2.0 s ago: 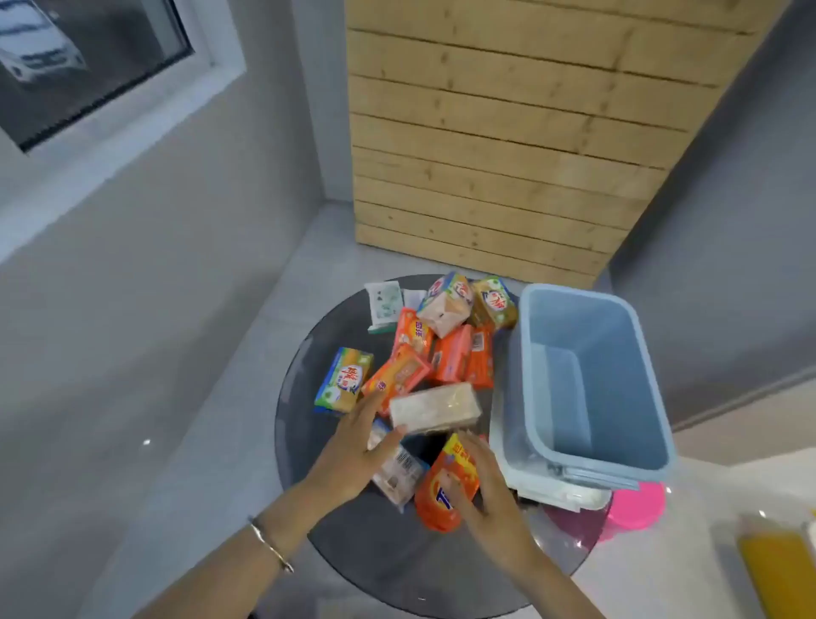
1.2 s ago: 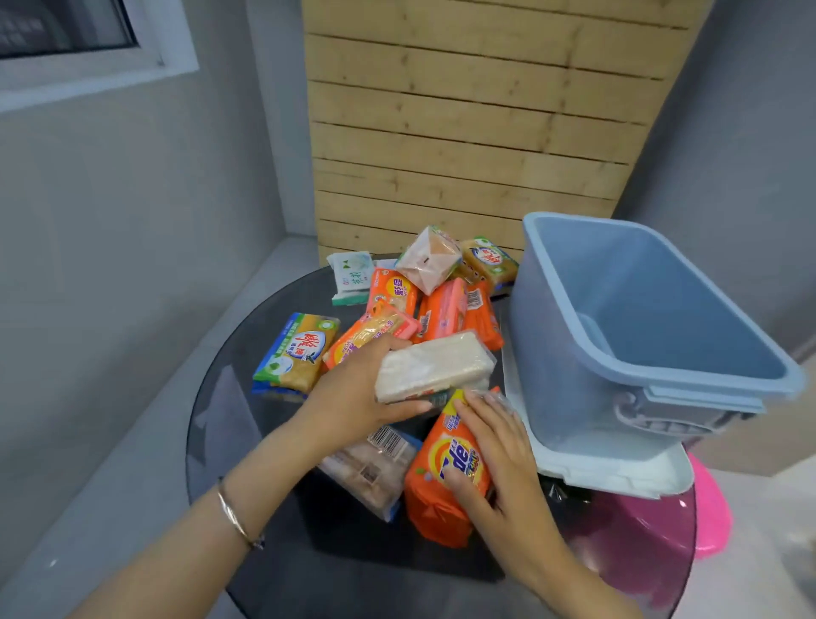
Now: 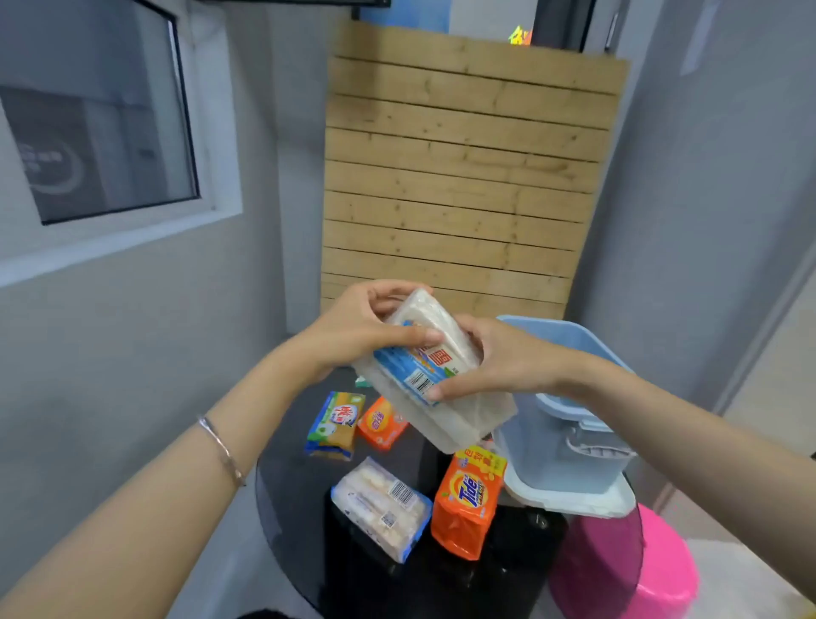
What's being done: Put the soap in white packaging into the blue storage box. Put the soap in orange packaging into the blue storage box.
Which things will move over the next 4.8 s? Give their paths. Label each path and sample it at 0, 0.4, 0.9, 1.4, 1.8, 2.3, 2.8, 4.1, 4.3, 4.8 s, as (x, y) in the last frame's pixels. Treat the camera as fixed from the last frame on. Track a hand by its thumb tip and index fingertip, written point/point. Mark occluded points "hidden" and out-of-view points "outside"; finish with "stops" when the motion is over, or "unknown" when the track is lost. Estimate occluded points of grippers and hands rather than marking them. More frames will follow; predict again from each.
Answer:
white soap multipack with blue label: (433, 376) (553, 319) (563, 364) (528, 397) (527, 406) (545, 402) (534, 403) (544, 388) stops
orange Tide soap pack: (468, 500) (468, 500) (468, 500) (468, 500) (468, 500) (468, 500) (468, 500) (472, 493) (469, 488) (505, 347)
left hand: (436, 345)/(434, 296) (496, 266)/(496, 263) (515, 348)/(512, 336) (510, 356)/(518, 342) (513, 354)/(518, 339) (515, 351)/(523, 339) (515, 353)/(518, 341) (467, 471)/(462, 465) (457, 468)/(458, 452) (494, 332)/(498, 304)
right hand: (426, 393)/(420, 349) (545, 320)/(537, 312) (551, 348)/(549, 361) (518, 377)/(516, 390) (519, 383)/(517, 399) (538, 395)/(528, 386) (545, 421)/(523, 378) (484, 485)/(477, 491) (468, 492)/(460, 490) (523, 354)/(517, 327)

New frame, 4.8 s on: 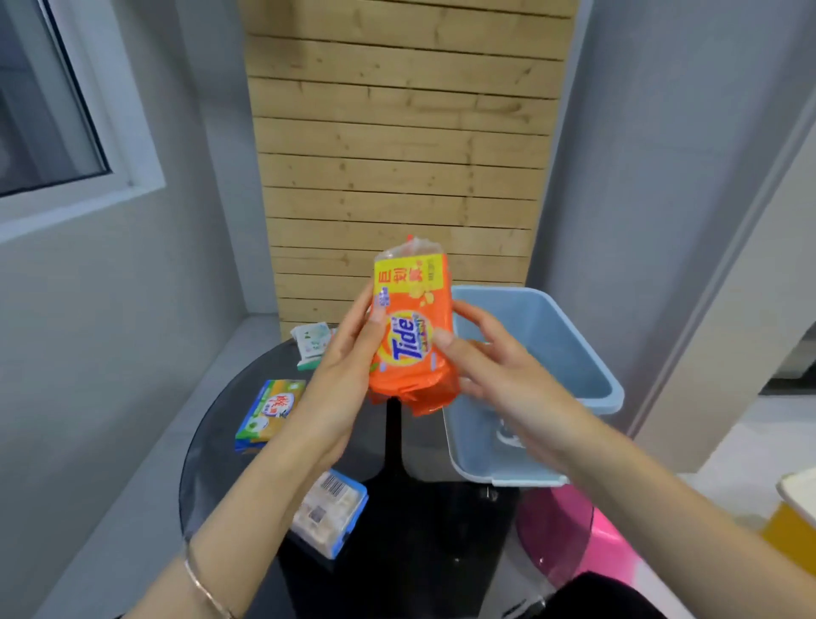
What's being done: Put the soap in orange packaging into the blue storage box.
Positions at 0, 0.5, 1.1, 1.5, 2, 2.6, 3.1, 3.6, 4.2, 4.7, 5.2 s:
orange Tide soap pack: (412, 328) (507, 335) (481, 395) (482, 397) (483, 389) stops
thick tan soap pack with multicolor label: (374, 321) (374, 321) (374, 321) (374, 321) (374, 321) (378, 320) (373, 256) (499, 281) (519, 386) (526, 397) (532, 410)
left hand: (394, 312)/(401, 276) (455, 306)/(444, 290) (461, 336)/(471, 330) (462, 336)/(469, 327) (348, 304)/(341, 308) (369, 284)/(385, 315) (363, 238)/(365, 233) (470, 251)/(459, 245) (470, 335)/(458, 319) (466, 337)/(457, 321) (346, 364)/(328, 340)
right hand: (432, 334)/(432, 300) (499, 319)/(489, 340) (467, 382)/(465, 399) (469, 383)/(470, 403) (443, 264)/(434, 286) (372, 290)/(370, 304) (382, 236)/(374, 244) (495, 252)/(472, 277) (501, 384)/(498, 392) (507, 384)/(508, 389) (431, 297)/(423, 286)

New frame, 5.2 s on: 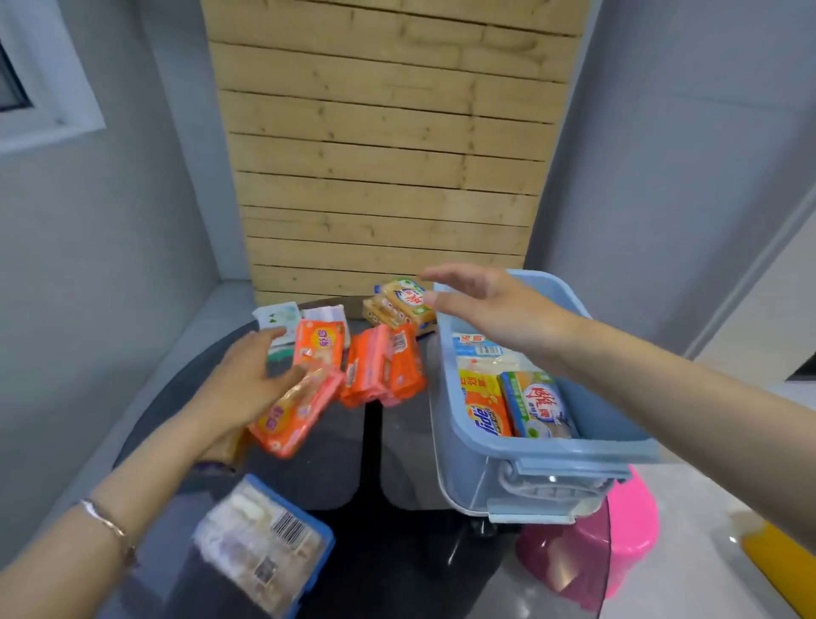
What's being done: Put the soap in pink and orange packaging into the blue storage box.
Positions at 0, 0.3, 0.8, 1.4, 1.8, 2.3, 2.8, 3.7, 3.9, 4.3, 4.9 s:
pink and orange soap bar: (297, 410) (297, 403) (297, 345) (531, 364) (536, 426) (518, 446) (521, 456) hidden hidden hidden hidden
left hand: (309, 368)/(288, 334) (309, 421)/(272, 412) (321, 387)/(284, 339) (534, 344)/(527, 322) (541, 441)/(531, 415) (505, 340)/(507, 317) (477, 334)/(461, 286) (302, 349)/(287, 346) (306, 346)/(299, 354) (329, 286)/(320, 280) (393, 287)/(407, 301)
right hand: (419, 291)/(409, 274) (335, 355)/(336, 332) (367, 317)/(365, 299) (562, 334)/(534, 349) (561, 434)/(539, 429) (525, 438)/(506, 434) (493, 437)/(512, 416) (332, 317)/(352, 314) (343, 325)/(367, 326) (363, 288)/(383, 297) (399, 293)/(415, 311)

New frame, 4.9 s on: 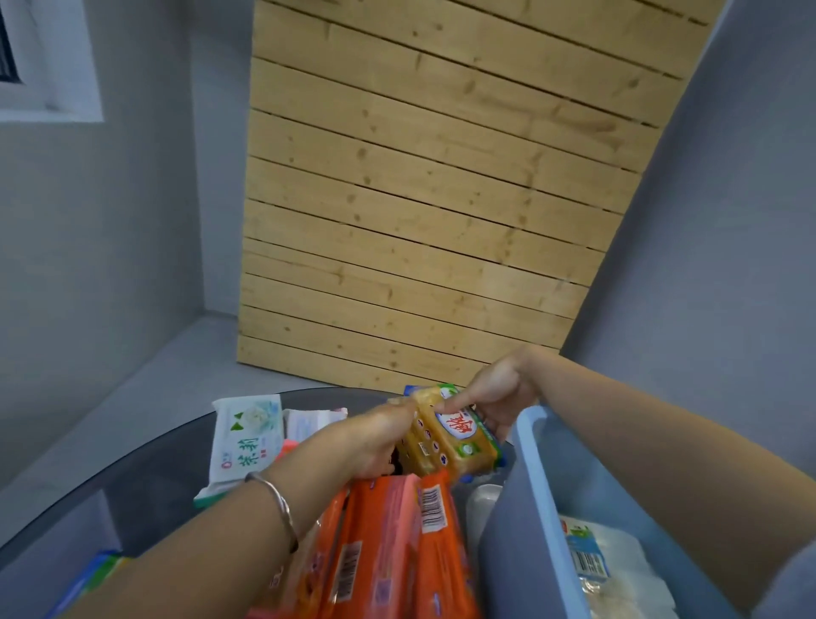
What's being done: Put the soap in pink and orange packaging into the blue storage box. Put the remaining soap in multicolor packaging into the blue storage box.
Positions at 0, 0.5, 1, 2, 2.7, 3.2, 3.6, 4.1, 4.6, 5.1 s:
yellow soap pack with green and blue wrapper: (449, 433) (440, 382) (586, 260) (591, 553) (628, 588) stops
pink and orange soap bar: (310, 562) (310, 562) (310, 562) (310, 562) (310, 562) (285, 551) (299, 546) (283, 560) (211, 616) hidden
pink and orange soap double pack: (374, 549) (374, 549) (374, 549) (374, 549) (374, 549) (371, 550) (380, 531) (346, 523) (303, 504) (593, 476)
left hand: (428, 399)/(445, 425) (430, 365)/(406, 344) (519, 232)/(510, 244) (563, 498)/(540, 454) (408, 467)/(380, 420) (272, 539)/(266, 525) (294, 537)/(293, 532) (285, 511)/(286, 525) (291, 576)/(271, 527) (798, 590)/(633, 431)
right hand: (436, 411)/(451, 435) (436, 357)/(436, 376) (588, 262)/(530, 245) (585, 516)/(556, 525) (643, 503)/(635, 439) (338, 556)/(407, 518) (348, 567)/(391, 528) (359, 552)/(362, 499) (315, 567)/(351, 489) outside/(730, 428)

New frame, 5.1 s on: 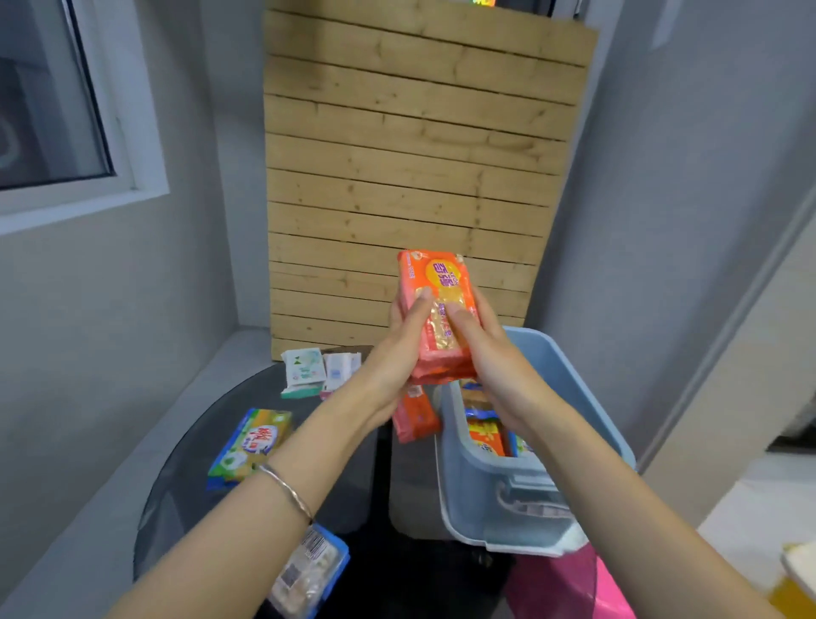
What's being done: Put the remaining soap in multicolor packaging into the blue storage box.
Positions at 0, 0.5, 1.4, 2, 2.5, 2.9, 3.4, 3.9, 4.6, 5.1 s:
pink and orange soap bar: (440, 357) (552, 386) (526, 410) stops
pink and orange soap double pack: (437, 310) (549, 349) (518, 382) (520, 376) (527, 376) stops
yellow soap bar with green and blue wrapper: (251, 444) (251, 444) (251, 444) (251, 444) (251, 444) (265, 440) (260, 462) (275, 483) (284, 519) (399, 476)
pale soap bar in clear blue-edged wrapper: (309, 570) (309, 570) (309, 570) (309, 570) (309, 570) (309, 570) (297, 516) (301, 461) (283, 472) (385, 366)
left hand: (434, 292)/(435, 287) (485, 342)/(463, 324) (469, 357)/(444, 334) (471, 358)/(446, 333) (366, 359)/(350, 341) (287, 444)/(257, 424) (279, 457)/(245, 440) (271, 444)/(278, 469) (281, 454)/(286, 445) (373, 350)/(380, 340)
right hand: (446, 304)/(445, 276) (555, 337)/(555, 332) (506, 369)/(511, 361) (509, 410)/(482, 356) (439, 366)/(433, 324) (277, 515)/(304, 459) (308, 538)/(326, 474) (315, 440)/(304, 445) (292, 456)/(301, 453) (381, 361)/(392, 344)

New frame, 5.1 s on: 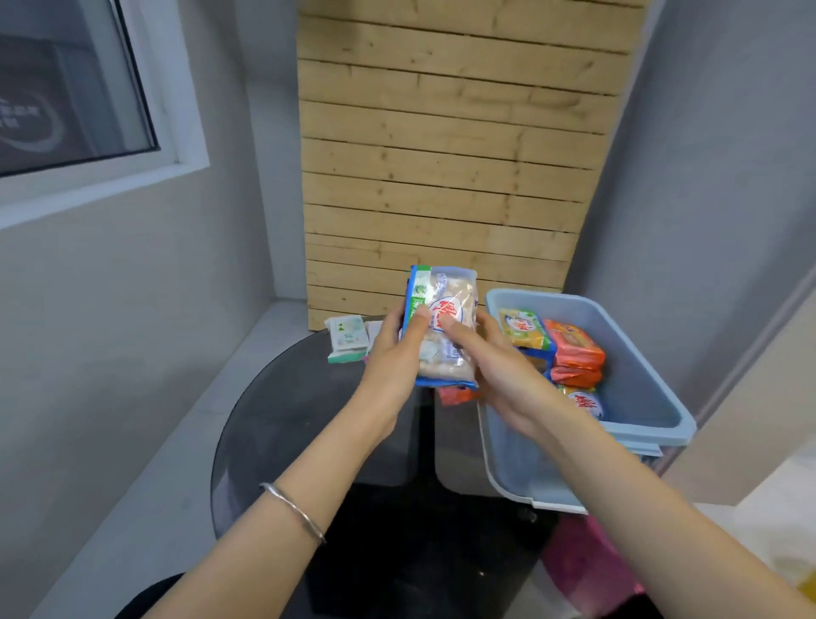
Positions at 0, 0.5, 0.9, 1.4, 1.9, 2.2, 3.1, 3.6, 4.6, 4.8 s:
yellow soap bar with green and blue wrapper: (453, 432) (587, 388) hidden hidden hidden hidden hidden hidden hidden hidden
pale soap bar in clear blue-edged wrapper: (442, 325) (593, 350) (554, 381) (550, 385) (557, 386) stops
orange soap bar with barcode: (455, 394) (455, 394) (455, 394) (455, 394) (455, 394) (448, 363) (511, 336) (618, 376) (611, 394) (609, 397)
left hand: (427, 311)/(432, 303) (526, 312)/(512, 301) (518, 339)/(514, 334) (521, 349)/(509, 332) (385, 349)/(377, 343) (373, 366)/(365, 360) (517, 294)/(521, 305) (557, 334)/(566, 364) (355, 326)/(350, 325) (344, 330)/(334, 335)
right hand: (437, 321)/(443, 307) (589, 339)/(568, 351) (547, 378)/(537, 382) (547, 382)/(555, 405) (404, 346)/(423, 325) (430, 386)/(458, 353) (530, 302)/(530, 281) (621, 341)/(617, 331) (419, 291)/(424, 289) (383, 313)/(406, 320)

